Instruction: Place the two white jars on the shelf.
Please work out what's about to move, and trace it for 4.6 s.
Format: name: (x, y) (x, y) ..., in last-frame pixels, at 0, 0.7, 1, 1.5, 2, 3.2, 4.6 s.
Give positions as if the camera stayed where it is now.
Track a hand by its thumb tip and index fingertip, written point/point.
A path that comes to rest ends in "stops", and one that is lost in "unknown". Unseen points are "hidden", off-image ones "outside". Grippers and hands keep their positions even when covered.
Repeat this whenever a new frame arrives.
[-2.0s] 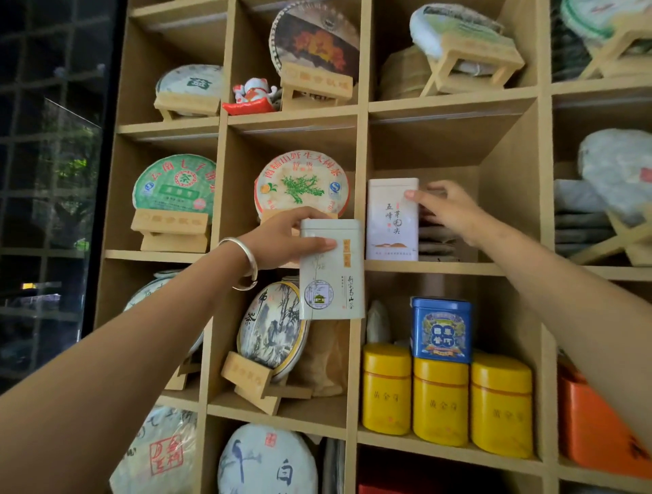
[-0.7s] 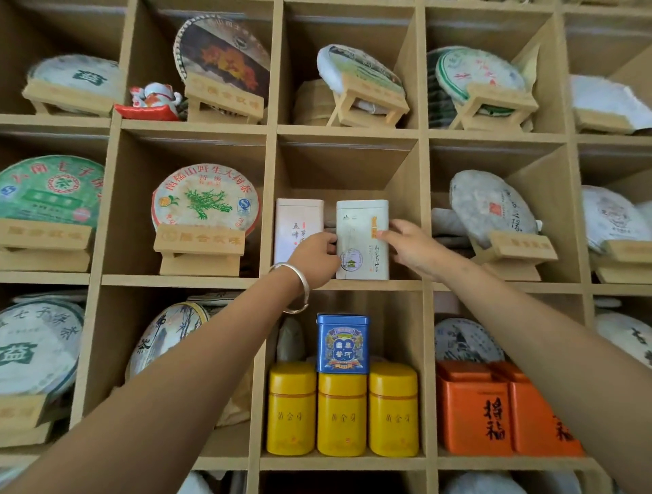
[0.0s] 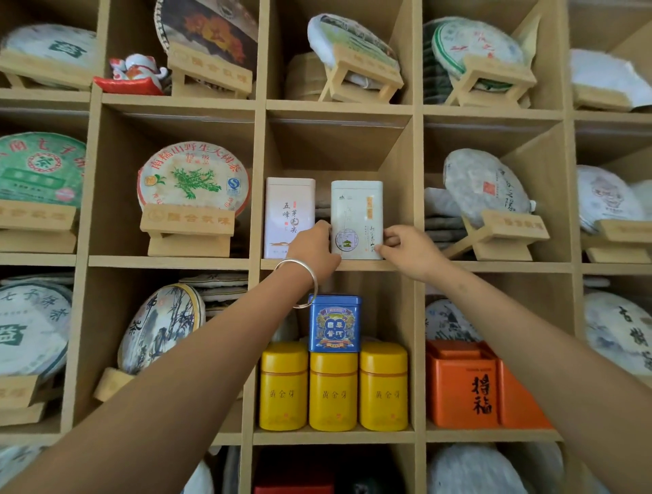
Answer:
left hand: (337, 255)/(332, 237) (337, 252)/(332, 236) (337, 253)/(332, 236) (268, 225)/(271, 213) (263, 245)/(262, 220) (258, 235)/(254, 214) (257, 236)/(264, 211)
right hand: (374, 246)/(375, 239) (374, 260)/(373, 244) (375, 260)/(373, 247) (364, 230)/(371, 209) (298, 256)/(303, 235) (276, 239)/(310, 225) (284, 246)/(313, 228)

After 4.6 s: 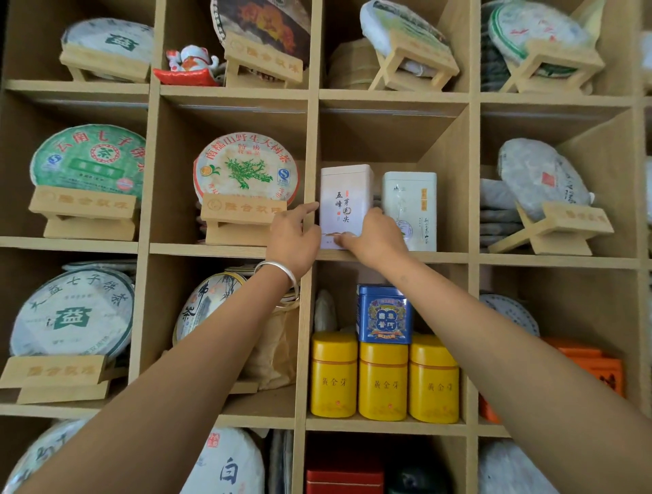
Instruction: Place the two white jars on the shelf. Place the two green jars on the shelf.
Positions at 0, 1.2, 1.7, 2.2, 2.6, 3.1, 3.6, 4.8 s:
left hand: (312, 226)/(316, 202) (334, 230)/(322, 226) (357, 237)/(328, 234) (365, 238)/(327, 235) stops
right hand: (336, 236)/(363, 219) (415, 210)/(437, 194) (404, 242)/(429, 227) (395, 235)/(408, 224) (392, 234)/(413, 225) (393, 238)/(411, 226) (393, 240)/(411, 226) unknown

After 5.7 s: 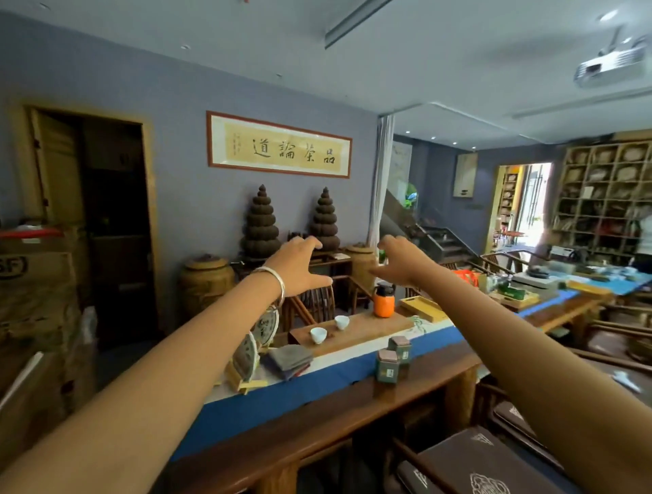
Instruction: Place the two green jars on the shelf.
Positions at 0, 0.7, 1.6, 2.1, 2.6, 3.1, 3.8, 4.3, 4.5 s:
green tin with pink lid: (387, 367) (387, 367) (391, 361) (391, 361) (338, 313) (153, 261) hidden hidden hidden
green tin with pink lid: (399, 349) (399, 349) (400, 347) (399, 351) (363, 294) (223, 240) outside hidden hidden
left hand: (332, 279)/(320, 244) (391, 299)/(385, 280) (396, 363)/(388, 345) (397, 361)/(390, 346) (345, 311)/(334, 298) (170, 252)/(142, 230) unknown
right hand: (367, 267)/(378, 250) (413, 300)/(414, 286) (403, 351)/(397, 330) (401, 353)/(395, 337) (364, 296)/(361, 281) (218, 245)/(201, 222) unknown

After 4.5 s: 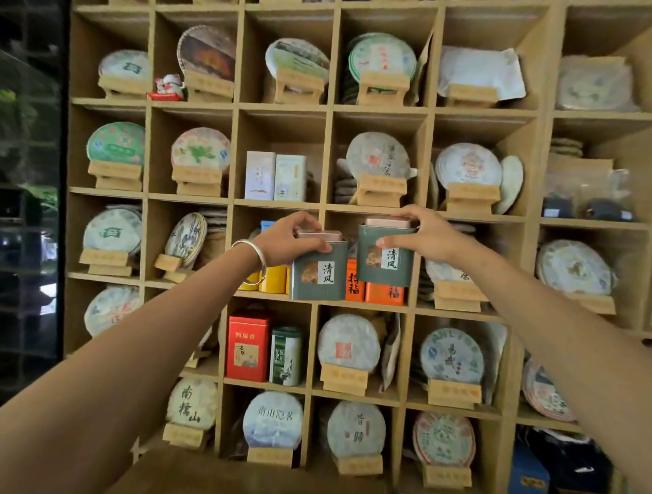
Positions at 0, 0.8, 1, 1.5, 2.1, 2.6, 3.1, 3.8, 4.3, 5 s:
green tin with pink lid: (319, 266) (303, 265) (303, 266) (307, 267) (312, 268) (340, 261) (378, 252) (384, 241) (389, 241) (387, 246)
green tin with pink lid: (385, 253) (349, 237) stops
left hand: (328, 247)/(321, 231) (310, 248)/(312, 240) (310, 251)/(312, 243) (312, 253)/(315, 243) (318, 253)/(321, 244) (345, 247)/(348, 237) (386, 237)/(383, 226) (375, 260)/(367, 244) (384, 258)/(375, 245) (382, 262)/(372, 246)
right hand: (376, 242)/(388, 215) (344, 235)/(356, 216) (343, 237)/(353, 217) (344, 237)/(349, 223) (345, 234)/(355, 221) (379, 223)/(384, 218) (381, 258)/(390, 246) (385, 244)/(399, 235) (391, 242)/(397, 232) (391, 248)/(402, 238)

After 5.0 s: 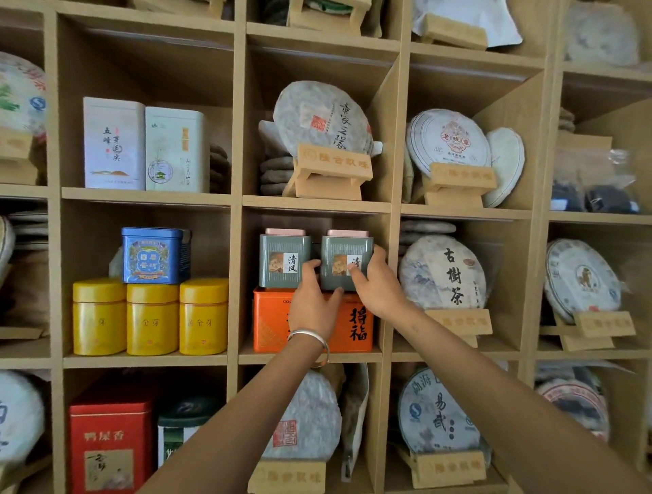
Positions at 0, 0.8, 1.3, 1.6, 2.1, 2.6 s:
left hand: (340, 289)/(322, 262) (333, 287)/(317, 273) (328, 282)/(319, 277) (329, 282)/(318, 276) (326, 281)/(319, 279) (319, 303)/(313, 280)
right hand: (352, 263)/(366, 247) (353, 275)/(365, 265) (353, 275)/(365, 265) (353, 275)/(365, 265) (353, 276)/(365, 266) (367, 304)/(376, 275)

